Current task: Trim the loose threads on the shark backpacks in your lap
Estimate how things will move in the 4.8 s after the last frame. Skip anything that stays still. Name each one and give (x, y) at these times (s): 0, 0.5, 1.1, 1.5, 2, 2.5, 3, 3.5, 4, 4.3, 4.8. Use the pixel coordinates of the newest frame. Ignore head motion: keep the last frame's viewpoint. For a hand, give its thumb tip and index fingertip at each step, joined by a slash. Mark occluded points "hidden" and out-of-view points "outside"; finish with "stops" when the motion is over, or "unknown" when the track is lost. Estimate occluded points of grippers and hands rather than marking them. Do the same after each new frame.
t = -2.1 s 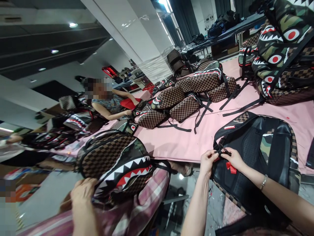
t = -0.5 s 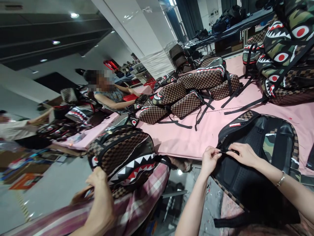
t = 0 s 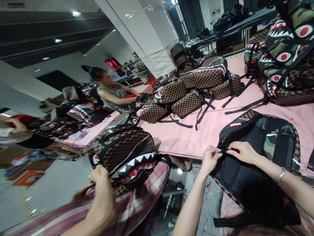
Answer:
checkered camo shark backpack: (259, 162) (259, 162) (250, 161) (255, 154) (262, 145) (277, 140) (293, 146) outside outside (276, 138) (276, 134)
black thread snips with red tie: (229, 151) (229, 150) (265, 150) (283, 147) (310, 143) outside outside outside outside (298, 162) outside
left hand: (221, 155)/(222, 153) (222, 154)/(223, 153) (205, 143)/(207, 142) (206, 140)/(205, 135) (224, 134)/(227, 136) (246, 124)/(239, 100) outside (312, 96)/(305, 106) (302, 89)/(297, 101) (217, 77)/(224, 89) (285, 156)/(310, 138)
right hand: (228, 152)/(229, 152) (228, 151)/(230, 152) (262, 152)/(262, 152) unknown

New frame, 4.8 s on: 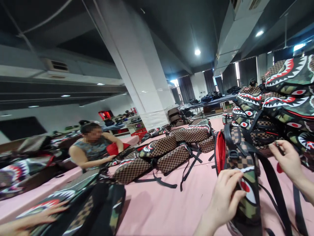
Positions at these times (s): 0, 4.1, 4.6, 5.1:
checkered camo shark backpack: (240, 180) (245, 155) stops
checkered camo shark backpack: hidden (280, 220) (270, 231) (269, 228)
black thread snips with red tie: (278, 148) hidden (289, 192) (282, 190)
left hand: (243, 195)/(248, 179) (234, 204)/(230, 198) (239, 201)/(239, 195) (233, 191)/(229, 188)

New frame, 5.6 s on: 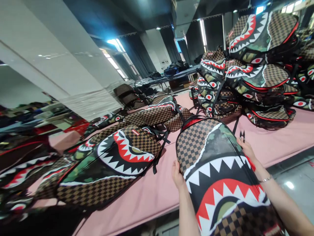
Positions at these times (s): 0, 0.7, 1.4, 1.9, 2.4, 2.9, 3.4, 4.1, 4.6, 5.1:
black thread snips with red tie: (242, 138) (257, 168) (284, 217) (279, 210) (283, 205) (270, 219) (265, 213) (275, 188) (274, 189) (262, 196)
left hand: (177, 161)/(179, 159) (197, 194)/(193, 190) (266, 193)/(264, 194) (265, 192)/(264, 193) (248, 167)/(250, 171) (251, 200)/(256, 201) (248, 197)/(252, 197) (244, 210)/(246, 213) (239, 202)/(240, 204) (236, 203)/(238, 204)
right hand: (235, 139)/(233, 142) (252, 168)/(250, 171) (283, 215)/(281, 218) (277, 210)/(278, 214) (279, 203)/(279, 207) (273, 226)/(267, 219) (265, 217)/(262, 215) (274, 191)/(269, 188) (274, 191)/(270, 189) (266, 194)/(263, 195)

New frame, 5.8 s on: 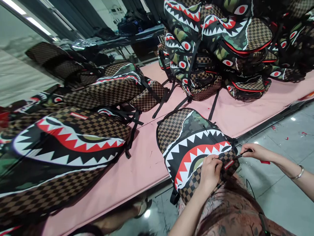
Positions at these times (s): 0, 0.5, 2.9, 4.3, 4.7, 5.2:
checkered camo shark backpack: (197, 156) (196, 155) (199, 142) (197, 147) stops
black thread snips with red tie: (244, 153) (242, 152) (201, 167) (188, 167) (189, 165) (186, 165)
left hand: (220, 165)/(223, 166) (223, 161)/(226, 164) (192, 194)/(195, 195) (179, 180)/(172, 166) stops
right hand: (242, 155)/(243, 155) (241, 154)/(242, 154) (202, 167)/(199, 171) (191, 169)/(191, 167) (192, 168)/(191, 165) (187, 168)/(187, 165)

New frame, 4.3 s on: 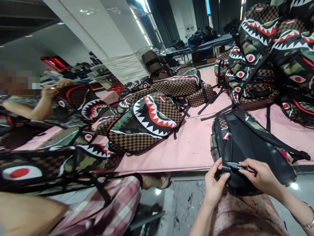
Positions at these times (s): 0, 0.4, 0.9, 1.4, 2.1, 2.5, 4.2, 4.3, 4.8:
black thread snips with red tie: (238, 167) (239, 166) (236, 164) (243, 159) (229, 150) (223, 163) (226, 159) (233, 168) (235, 181)
left hand: (228, 174)/(222, 159) (228, 173)/(221, 159) (228, 174)/(222, 158) (225, 171)/(219, 156) (214, 166)/(217, 164) (215, 166)/(216, 165) (185, 188)/(183, 174) (201, 189)/(197, 168) (226, 194)/(219, 166)
right hand: (242, 170)/(240, 169) (242, 170)/(240, 167) (238, 167)/(236, 164) (238, 160)/(238, 160) (227, 152)/(226, 150) (230, 164)/(227, 160) (226, 163)/(224, 159) (233, 171)/(231, 167) (237, 184)/(232, 182)

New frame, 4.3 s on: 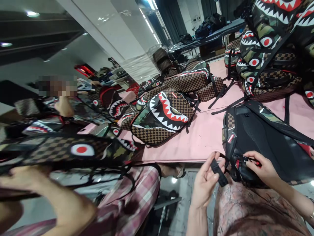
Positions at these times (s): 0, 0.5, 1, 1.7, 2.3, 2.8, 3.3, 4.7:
checkered camo shark backpack: (262, 144) (269, 140) (270, 140) (271, 141) (270, 139) (270, 140) (271, 141) (264, 142)
black thread snips with red tie: (246, 159) (248, 171) (249, 171) (252, 168) (251, 170) (255, 169) (255, 169) (237, 161)
left hand: (215, 175)/(210, 157) (240, 181)/(232, 155) (245, 181)/(237, 155) (246, 179)/(253, 184) (249, 179)/(250, 187) (250, 182)/(251, 183) (252, 180)/(256, 185) (220, 151)/(220, 154)
right hand: (247, 161)/(244, 157) (251, 173)/(246, 171) (254, 173)/(250, 172) (257, 172)/(251, 167) (257, 173)/(251, 169) (260, 172)/(254, 168) (259, 172)/(253, 168) (234, 159)/(234, 162)

